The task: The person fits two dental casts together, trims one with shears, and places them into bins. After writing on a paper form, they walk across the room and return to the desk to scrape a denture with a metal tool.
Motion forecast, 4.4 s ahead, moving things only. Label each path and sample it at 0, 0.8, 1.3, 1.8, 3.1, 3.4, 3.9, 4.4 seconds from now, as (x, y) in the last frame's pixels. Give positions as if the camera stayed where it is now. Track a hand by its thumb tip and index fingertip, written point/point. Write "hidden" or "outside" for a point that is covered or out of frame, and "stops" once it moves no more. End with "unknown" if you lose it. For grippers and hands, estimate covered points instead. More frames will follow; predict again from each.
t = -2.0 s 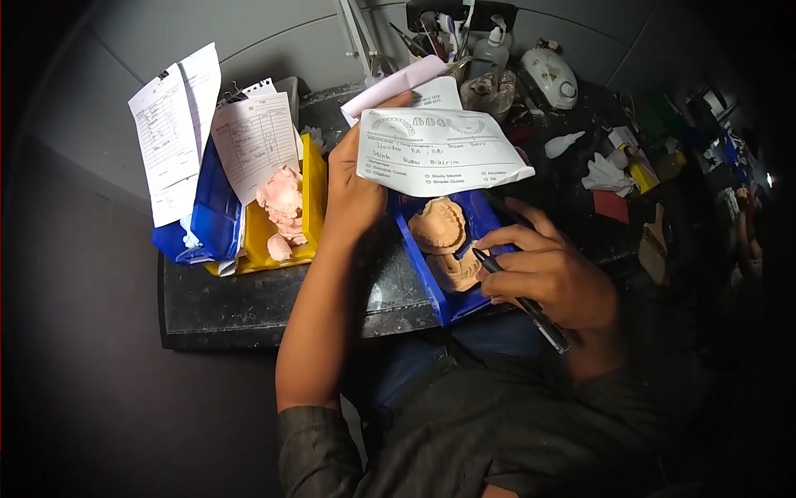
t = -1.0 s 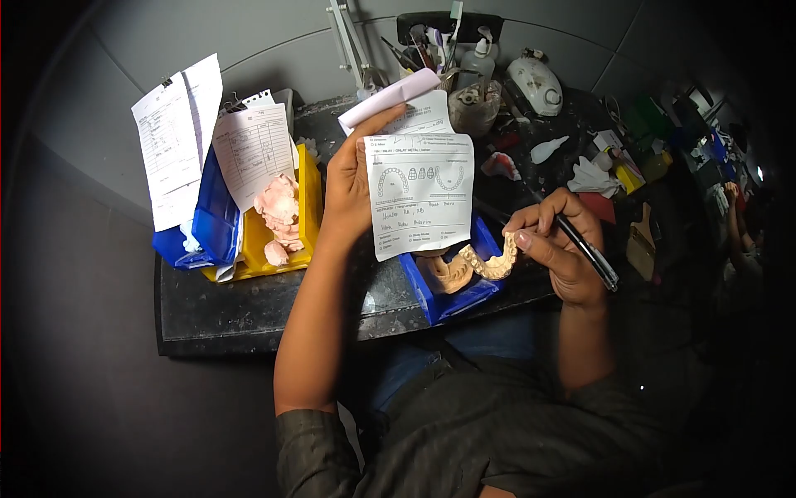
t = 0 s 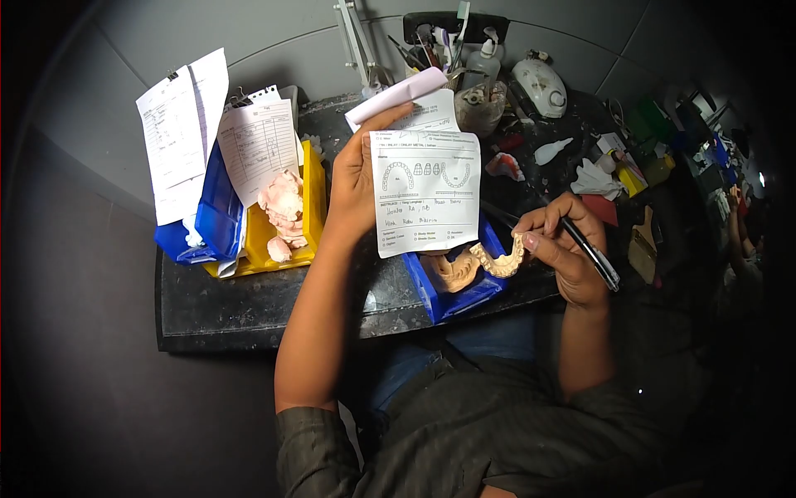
black pen: (587, 249) (587, 252) (585, 252) (586, 252) (582, 249) (583, 249) (586, 254) (575, 263)
right hand: (528, 239)/(549, 227) (530, 242)/(549, 231) (527, 241)/(547, 231) (527, 242)/(548, 232) (522, 238)/(543, 227) (523, 240)/(544, 229) (528, 241)/(550, 232) (515, 244)/(532, 230)

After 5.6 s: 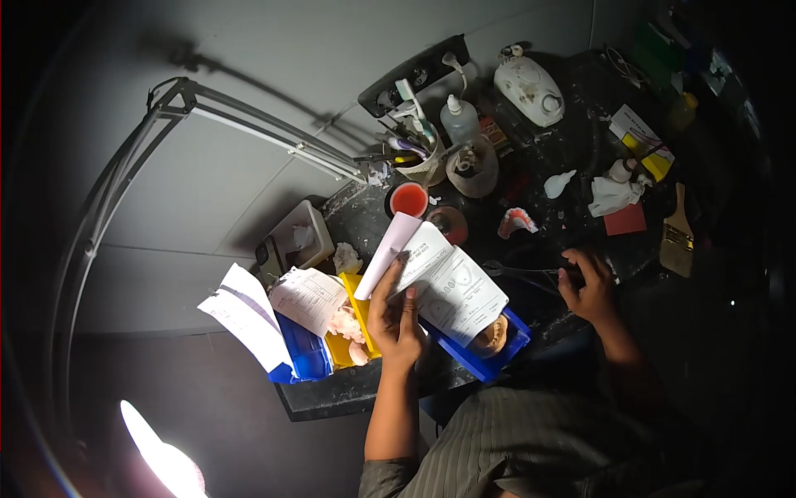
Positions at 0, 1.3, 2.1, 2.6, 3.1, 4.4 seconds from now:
right hand: (564, 271)/(568, 253) (600, 495)/(602, 490) outside (683, 492)/(679, 490) unknown

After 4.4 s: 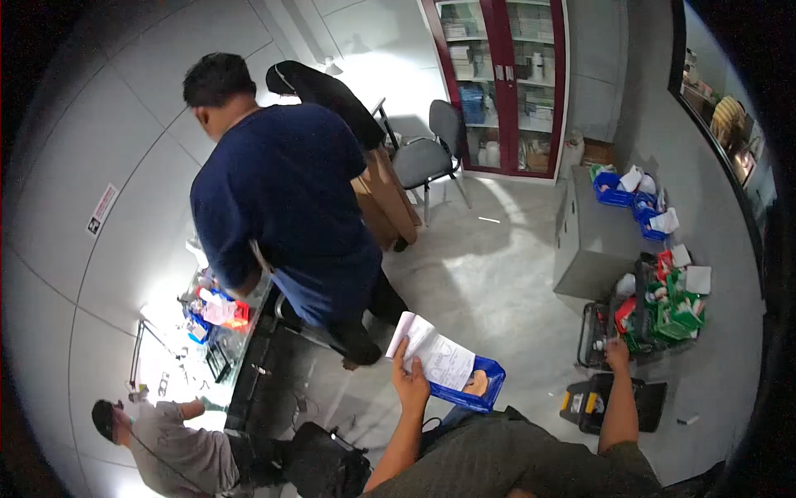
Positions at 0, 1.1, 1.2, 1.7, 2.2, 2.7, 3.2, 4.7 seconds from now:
blue plastic bin: (473, 383) (443, 72) (441, 71) (404, 61) (390, 63) (394, 76) (396, 84) (353, 118)
paper dental forms with pink sheet: (433, 351) (427, 93) (424, 89) (400, 82) (377, 76) (381, 100) (382, 111) (331, 120)
horseshoe-shaped tan dental cast: (475, 383) (456, 98) (453, 94) (418, 83) (399, 83) hidden hidden hidden
left hand: (417, 357)/(407, 338) (421, 97)/(410, 88) (414, 87)/(404, 80) (394, 87)/(389, 80) (372, 80)/(366, 74) (381, 102)/(372, 97) (409, 139)/(401, 144) (475, 216)/(477, 227)
right hand: (604, 350)/(603, 352) (550, 175)/(551, 178) (531, 148)/(531, 149) (440, 90)/(435, 102) (401, 85)/(399, 88) (405, 97)/(398, 100) (406, 101)/(399, 104) (351, 119)/(351, 123)

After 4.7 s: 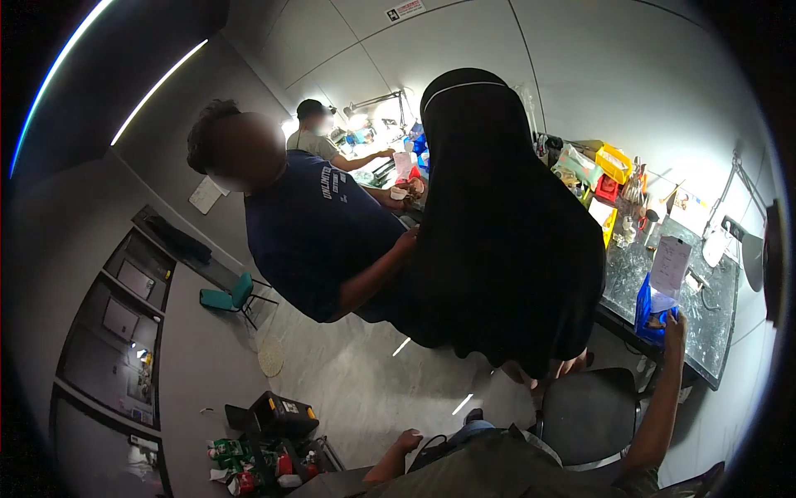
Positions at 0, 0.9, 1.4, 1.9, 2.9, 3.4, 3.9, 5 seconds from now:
blue plastic bin: (655, 314) (660, 329) (691, 350) (694, 342) (678, 350) hidden hidden hidden
paper dental forms with pink sheet: (669, 268) (675, 290) (711, 328) (715, 325) hidden hidden hidden hidden
left hand: (423, 436)/(420, 432) (416, 438)/(419, 433) (409, 428)/(407, 426) (401, 429)/(397, 428) (336, 433)/(339, 431) (301, 438)/(300, 439) (280, 398)/(285, 401) (254, 322)/(257, 325)
right hand: (668, 310)/(665, 311) (672, 330)/(670, 331) (698, 349)/(694, 354) (699, 343)/(700, 353) (499, 431)/(501, 435) (412, 355)/(417, 355) (346, 323)/(351, 324) (299, 227)/(302, 226)

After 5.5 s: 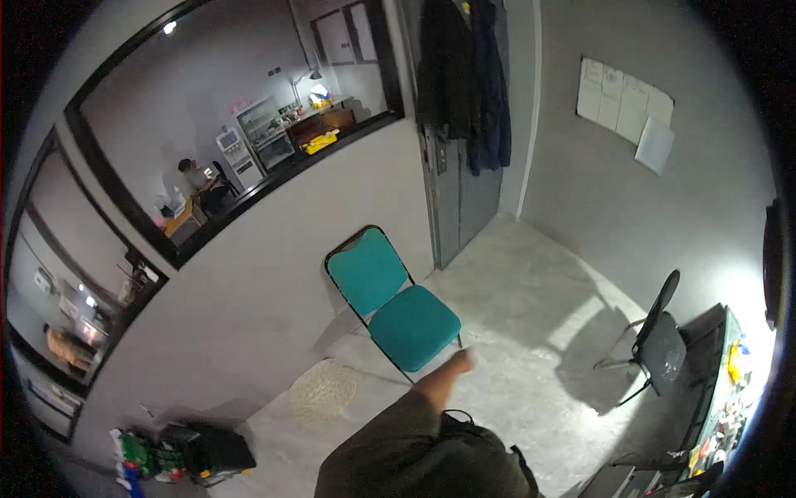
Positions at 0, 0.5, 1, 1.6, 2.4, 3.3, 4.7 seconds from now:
left hand: (470, 366)/(469, 359) (566, 367)/(570, 358) (541, 371)/(533, 371) (684, 354)/(681, 354) (719, 319)/(717, 313) (716, 356)/(715, 353) (716, 360)/(716, 354)
right hand: (555, 477)/(553, 479) (573, 471)/(569, 474) (657, 421)/(655, 424) (550, 495)/(541, 496) (670, 411)/(664, 413) (664, 410)/(659, 417) (714, 422)/(714, 426)

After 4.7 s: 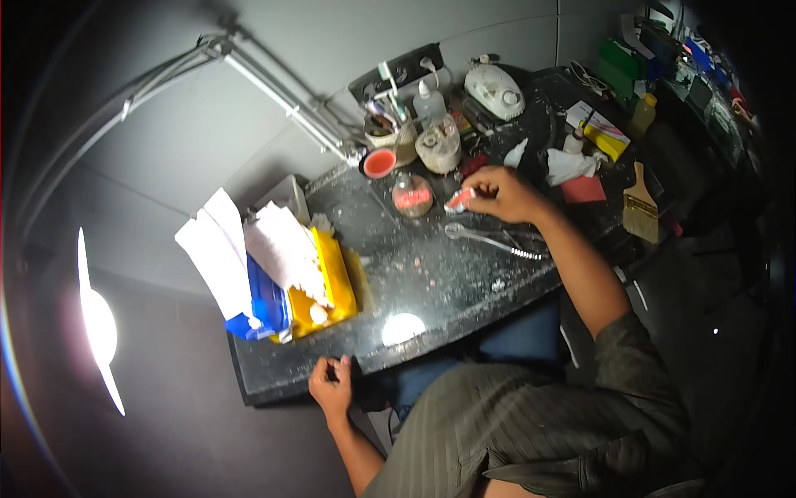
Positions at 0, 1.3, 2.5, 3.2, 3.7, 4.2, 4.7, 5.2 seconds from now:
pink denture on white cast: (461, 199) (452, 197) (459, 191) (461, 191) (463, 200) (479, 206) (494, 238) (488, 236)
right hand: (469, 206)/(467, 190) (457, 219)/(460, 188) (473, 185)/(463, 172) (471, 192)/(458, 177) (473, 189)/(462, 173) (482, 193)/(466, 183) (489, 230)/(464, 231) (481, 232)/(458, 229)

